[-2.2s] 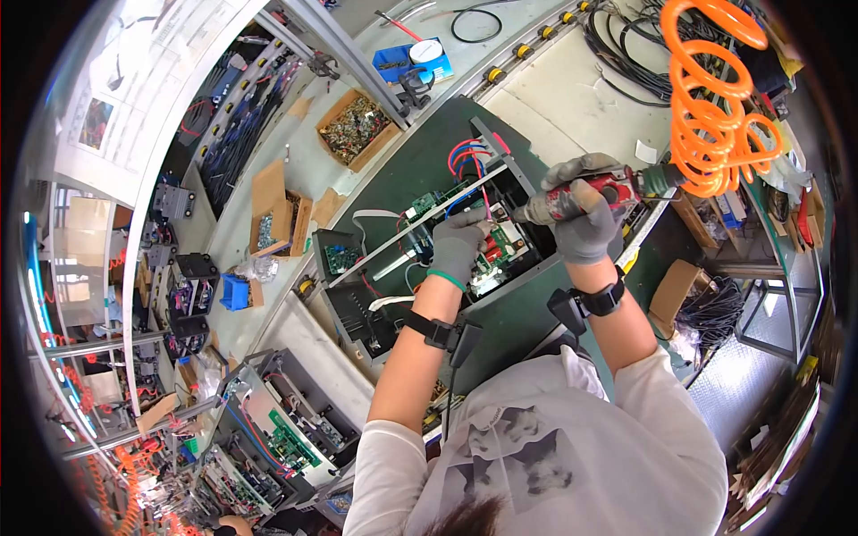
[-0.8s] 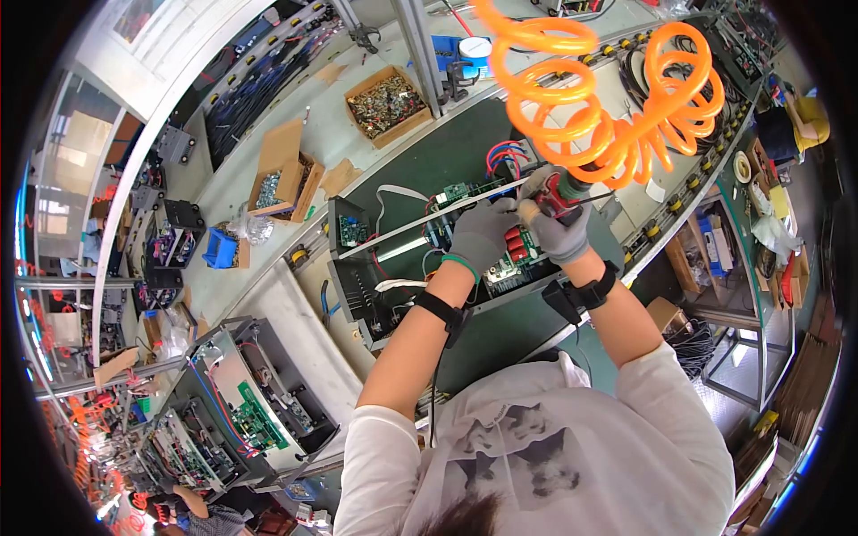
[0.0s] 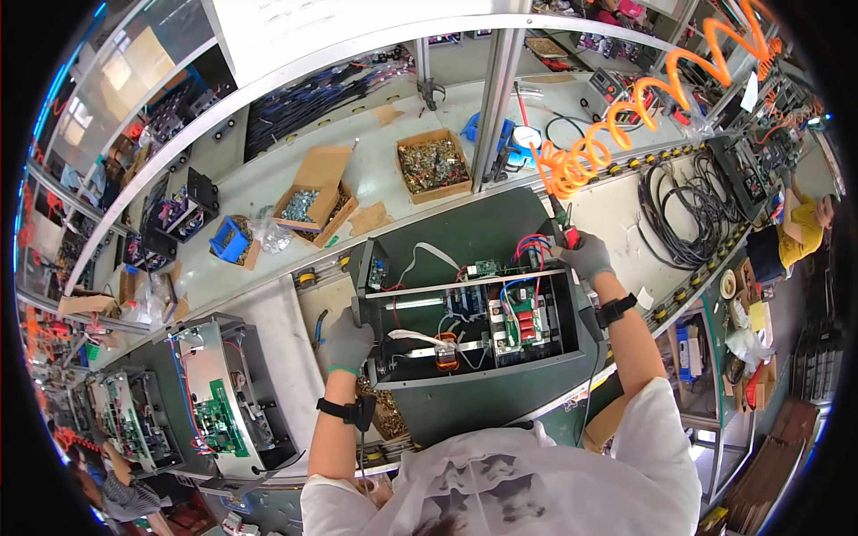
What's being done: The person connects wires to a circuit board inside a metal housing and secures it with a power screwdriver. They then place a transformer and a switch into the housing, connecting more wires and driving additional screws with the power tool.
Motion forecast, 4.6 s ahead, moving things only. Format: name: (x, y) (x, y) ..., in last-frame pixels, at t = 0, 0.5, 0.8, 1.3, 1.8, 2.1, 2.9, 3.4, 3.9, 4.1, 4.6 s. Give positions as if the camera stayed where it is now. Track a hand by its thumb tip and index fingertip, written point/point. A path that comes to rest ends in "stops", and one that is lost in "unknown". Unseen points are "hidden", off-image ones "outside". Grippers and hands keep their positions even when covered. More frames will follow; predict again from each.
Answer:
red pneumatic screwdriver: (571, 239) (605, 227) (615, 303) (590, 366) (579, 404) (560, 415) (547, 398) (499, 408) (453, 421) (443, 420) (476, 414)
metal housing with circuit boards: (466, 308) (468, 290) (482, 278) (483, 281) (483, 281) (488, 280) (659, 239) stops
metal housing with circuit boards: (225, 398) (225, 398) (225, 398) (225, 398) (225, 398) (225, 398) (225, 398) (225, 398) (224, 402) (230, 400) (342, 354)
dark green work pallet: (483, 395) (483, 395) (483, 395) (488, 356) (487, 355) (481, 350) (670, 240) stops
light gray work pallet: (275, 362) (275, 362) (275, 362) (275, 362) (275, 362) (275, 362) (275, 362) (275, 362) (282, 387) (281, 390) (305, 390)
left hand: (367, 323)/(353, 312) (364, 308)/(361, 292) (381, 324)/(366, 298) (435, 399)/(429, 385) (390, 409)/(386, 405) (417, 401)/(417, 398) (433, 410)/(434, 409) (319, 442)/(309, 439) (217, 465)/(227, 456) (228, 465)/(241, 459) (368, 464)/(355, 440)
right hand: (555, 252)/(567, 242) (585, 241)/(594, 217) (590, 291)/(608, 284) (570, 363)/(586, 356) (559, 401)/(573, 394) (544, 414)/(557, 409) (524, 406)/(536, 395) (478, 416)/(488, 402) (436, 429)/(443, 416) (428, 429)/(433, 417) (456, 422)/(464, 413)

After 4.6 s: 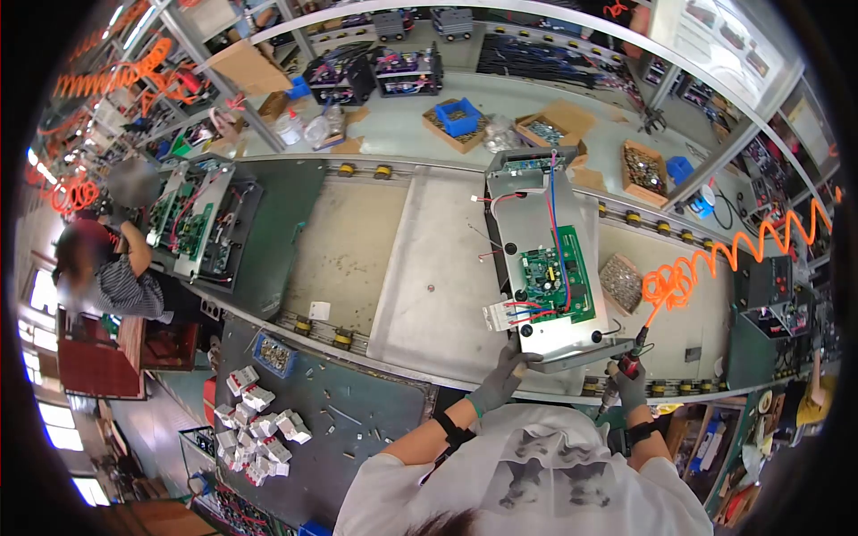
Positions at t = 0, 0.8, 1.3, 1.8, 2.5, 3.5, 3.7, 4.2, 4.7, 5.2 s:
red pneumatic screwdriver: (629, 364) (666, 396) (670, 413) (675, 420) (684, 432) (599, 481) (601, 473) (610, 456) (599, 444) (598, 440)
metal housing with circuit boards: (547, 261) (630, 296) stops
light gray work pallet: (476, 279) (543, 291) (561, 291) stops
left hand: (529, 370)/(529, 341) (466, 342)/(451, 327) (450, 309)/(448, 302) (420, 277)/(420, 272) (436, 295)/(439, 290) (581, 477)/(588, 465) (603, 436)/(605, 418) (569, 371)/(574, 368) (577, 362)/(581, 363) (580, 360)/(582, 371)
right hand: (609, 366)/(617, 361) (672, 380)/(675, 367) (674, 407)/(674, 392) (677, 405)/(671, 395) (710, 427)/(703, 416) (600, 480)/(587, 471) (606, 468)/(596, 460) (615, 457)/(600, 459) (600, 452)/(594, 445) (598, 452)/(595, 443)

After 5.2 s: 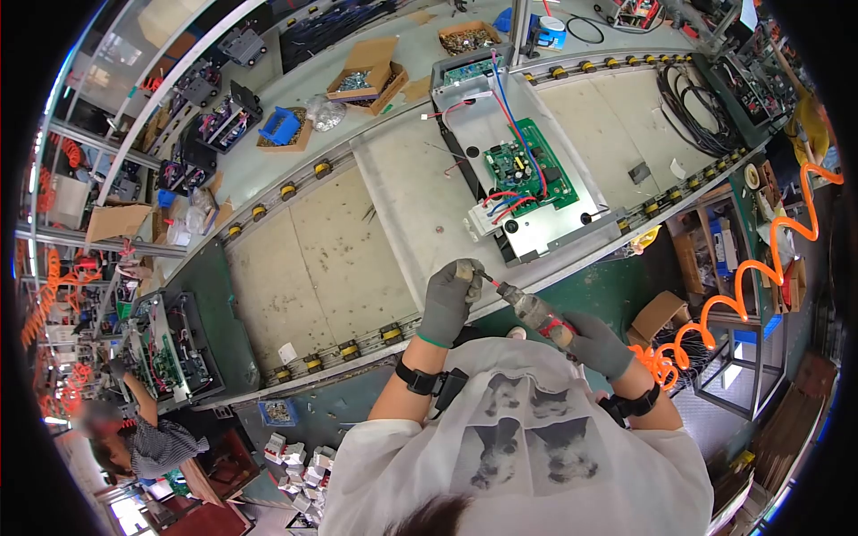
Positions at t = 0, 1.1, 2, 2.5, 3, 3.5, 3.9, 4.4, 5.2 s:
red pneumatic screwdriver: (550, 324) (559, 319) (643, 320) (649, 351) (628, 333) (612, 318) (616, 324) (614, 336) (618, 334)
white circuit breaker switch: (480, 221) (480, 221) (561, 247) (556, 215) (557, 212) (559, 209) (570, 235) (576, 236) (577, 239)
left hand: (465, 261)/(481, 268) (478, 257)/(462, 232) (561, 257)/(572, 220) (547, 202)/(563, 173) (554, 209)/(569, 192) (554, 220)/(561, 197) (547, 224)/(569, 204) (541, 230)/(566, 207) (548, 218)/(566, 202)
right hand: (553, 339)/(553, 327) (563, 334)/(558, 327) (655, 328)/(632, 336) (652, 354)/(639, 355) (633, 334)/(618, 339) (616, 319)/(601, 330) (621, 327)/(606, 335) (626, 334)/(601, 345) (627, 324)/(603, 341)

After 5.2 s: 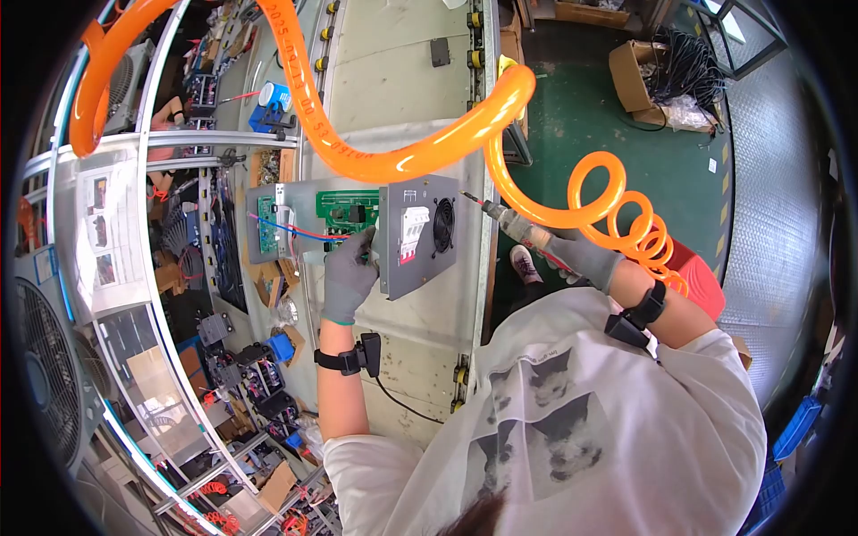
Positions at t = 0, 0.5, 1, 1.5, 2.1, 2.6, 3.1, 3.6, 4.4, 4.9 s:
red pneumatic screwdriver: (539, 239) (543, 245) (532, 242) (520, 254) (505, 265) (500, 266) (486, 262) (485, 264) (549, 285) (536, 312)
metal housing with circuit boards: (359, 228) (362, 229) (372, 230) (369, 231) (379, 221) (379, 223) (384, 221) (383, 223) (345, 239) (345, 239)
left hand: (378, 256)/(373, 227) (409, 278)/(375, 244) (427, 258)/(388, 243) (395, 269)/(379, 253) (402, 264)/(393, 246) (401, 266)/(387, 248) (410, 263)/(394, 244) (406, 264)/(391, 242) (438, 320)/(432, 305) (423, 317)/(444, 305)
right hand: (527, 229)/(540, 254) (540, 235)/(553, 263) (538, 256)/(551, 258) (522, 262)/(537, 267) (512, 281)/(514, 277) (502, 286)/(507, 274) (482, 276)/(480, 267) (483, 279)/(478, 266) (554, 319)/(570, 287) (539, 351)/(553, 310)

